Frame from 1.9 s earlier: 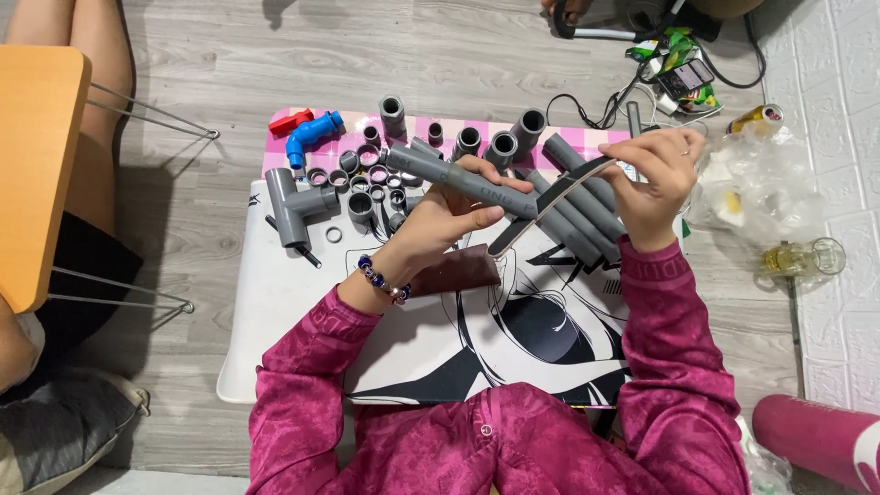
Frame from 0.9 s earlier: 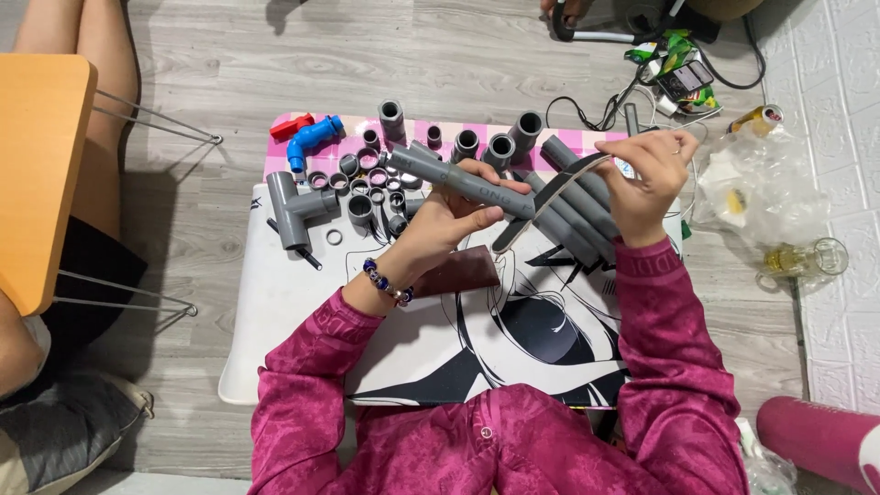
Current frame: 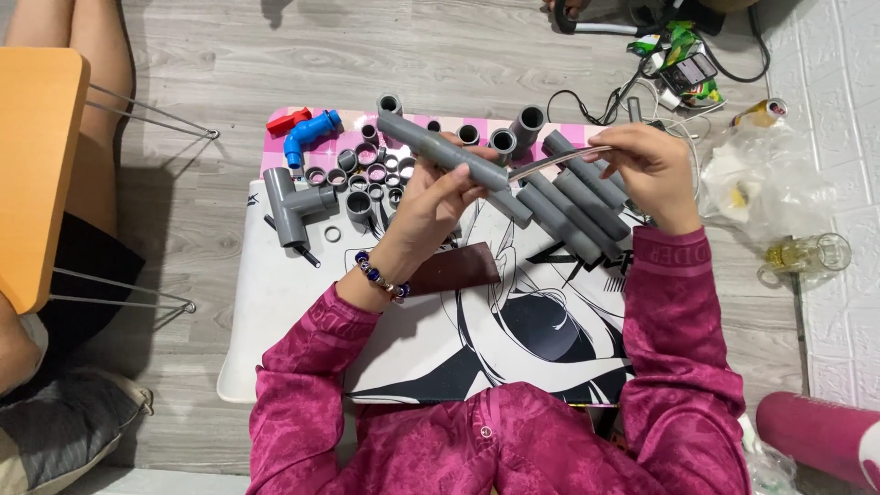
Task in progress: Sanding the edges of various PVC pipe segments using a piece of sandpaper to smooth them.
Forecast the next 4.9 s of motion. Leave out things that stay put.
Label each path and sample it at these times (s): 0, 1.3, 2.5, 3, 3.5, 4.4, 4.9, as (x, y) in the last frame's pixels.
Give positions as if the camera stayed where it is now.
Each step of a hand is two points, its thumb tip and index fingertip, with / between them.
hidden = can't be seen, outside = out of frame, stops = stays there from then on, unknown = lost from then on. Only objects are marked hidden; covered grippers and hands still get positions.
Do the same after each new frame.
long gray PVC pipe with joint: (443, 151) (462, 159) (489, 170) (487, 169) (489, 171) (499, 177) (501, 182)
long flexible sanding file: (567, 157) (528, 206) (553, 205) (598, 187) (588, 210) stops
left hand: (463, 165)/(458, 137) (486, 180)/(466, 143) (502, 208)/(497, 148) (502, 207)/(495, 149) (504, 210)/(497, 151) (510, 214)/(502, 164) (509, 214)/(504, 168)
right hand: (598, 146)/(593, 139) (560, 174)/(579, 164) (583, 172)/(598, 171) (617, 184)/(632, 178) (633, 172)/(639, 186) (657, 198)/(671, 191) (652, 175)/(665, 174)

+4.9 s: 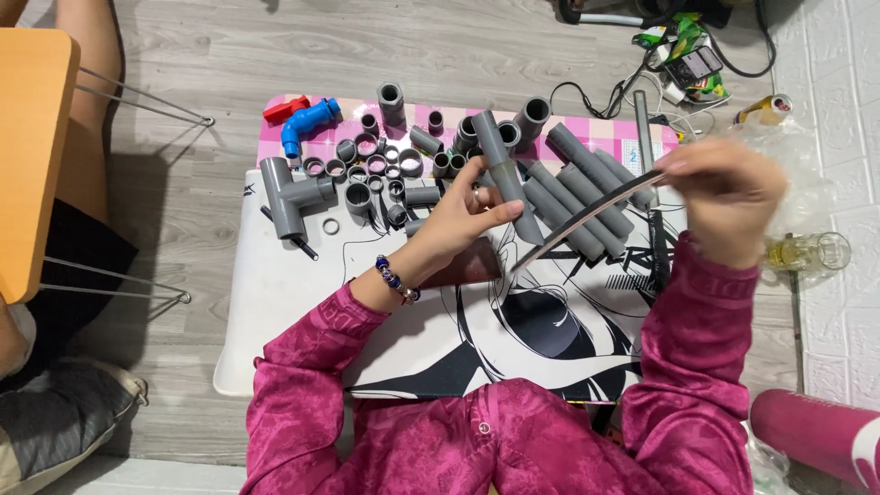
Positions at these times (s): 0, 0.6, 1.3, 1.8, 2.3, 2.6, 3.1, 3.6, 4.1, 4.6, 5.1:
long gray PVC pipe with joint: (506, 177) (477, 154) (464, 154) (466, 155) (452, 145) (464, 150) (471, 155) (466, 161) (467, 167) (460, 155) (470, 161)
long flexible sanding file: (594, 210) (708, 59) (514, 205) (518, 212) (617, 132) (578, 212) (536, 201) (586, 192) (634, 167) (665, 149) (539, 205)
left hand: (515, 211)/(509, 163) (488, 187)/(474, 136) (483, 171)/(468, 136) (486, 175)/(471, 138) (468, 162)/(458, 132) (480, 168)/(465, 135) (493, 176)/(476, 139) (493, 192)/(473, 146) (496, 193)/(474, 155) (482, 176)/(465, 131) (491, 183)/(474, 144)
right hand: (662, 170)/(677, 170) (739, 109)/(757, 104) (562, 183)/(582, 174) (569, 185)/(591, 180) (624, 138)/(637, 141) (621, 176)/(637, 165) (583, 179)/(606, 173) (640, 161)/(648, 180) (658, 140)/(673, 153) (666, 154)/(682, 128) (584, 165)/(589, 159)

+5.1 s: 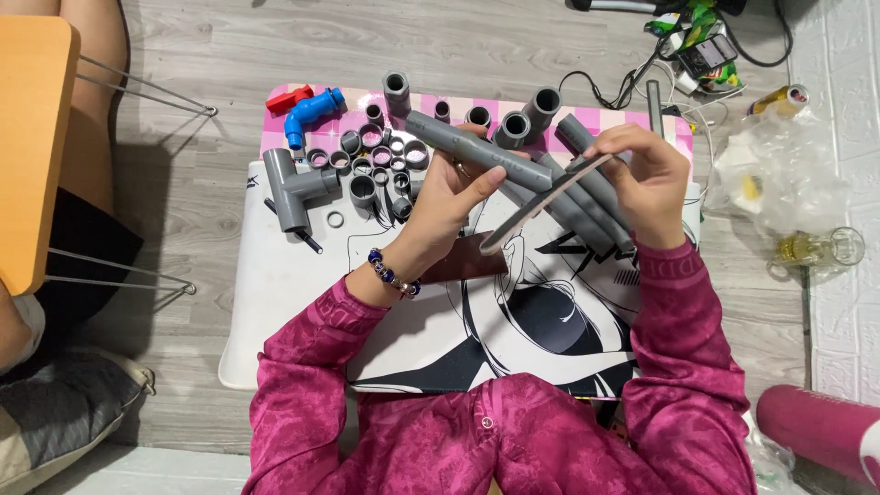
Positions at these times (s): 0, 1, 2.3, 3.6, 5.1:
long gray PVC pipe with joint: (478, 151) (473, 146) (484, 160) (487, 162) (481, 111)
long flexible sanding file: (547, 198) (524, 182) (568, 189) (547, 222) (586, 218)
left hand: (499, 174)/(483, 133) (497, 161)/(480, 128) (509, 184)/(489, 146) (515, 188)/(495, 148) (471, 149)/(456, 80)
right hand: (594, 157)/(599, 151) (566, 171)/(568, 163) (606, 154)/(599, 133) (568, 189)/(567, 164) (615, 212)/(624, 197)

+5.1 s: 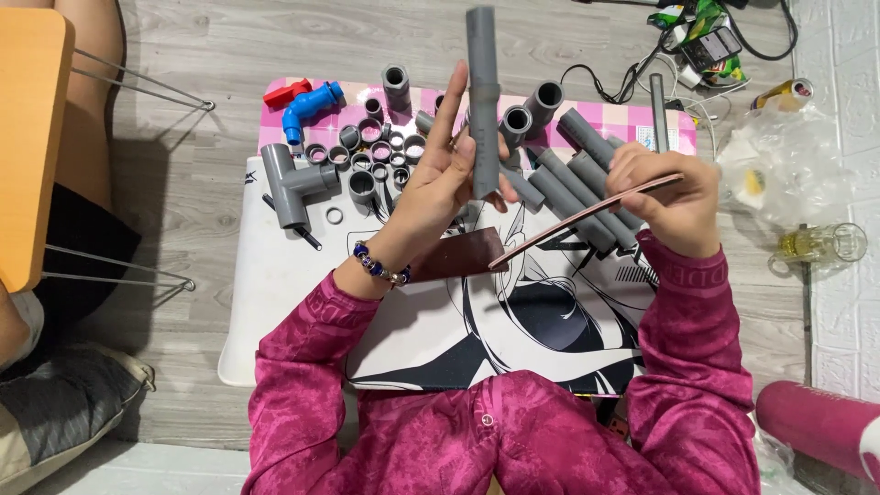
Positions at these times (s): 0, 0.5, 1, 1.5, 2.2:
long gray PVC pipe with joint: (483, 103) (464, 125) (448, 124) (430, 118) (426, 119)
long flexible sanding file: (588, 213) (567, 217) (568, 215) (543, 230) (626, 197)
left hand: (472, 142)/(456, 71) (509, 188)/(488, 95) (521, 204)/(490, 130) (520, 181)/(467, 117) (504, 168)/(466, 114)
right hand: (618, 207)/(628, 191) (592, 198)/(596, 193) (585, 202)/(594, 197) (525, 233)/(532, 230) (578, 198)/(569, 187)

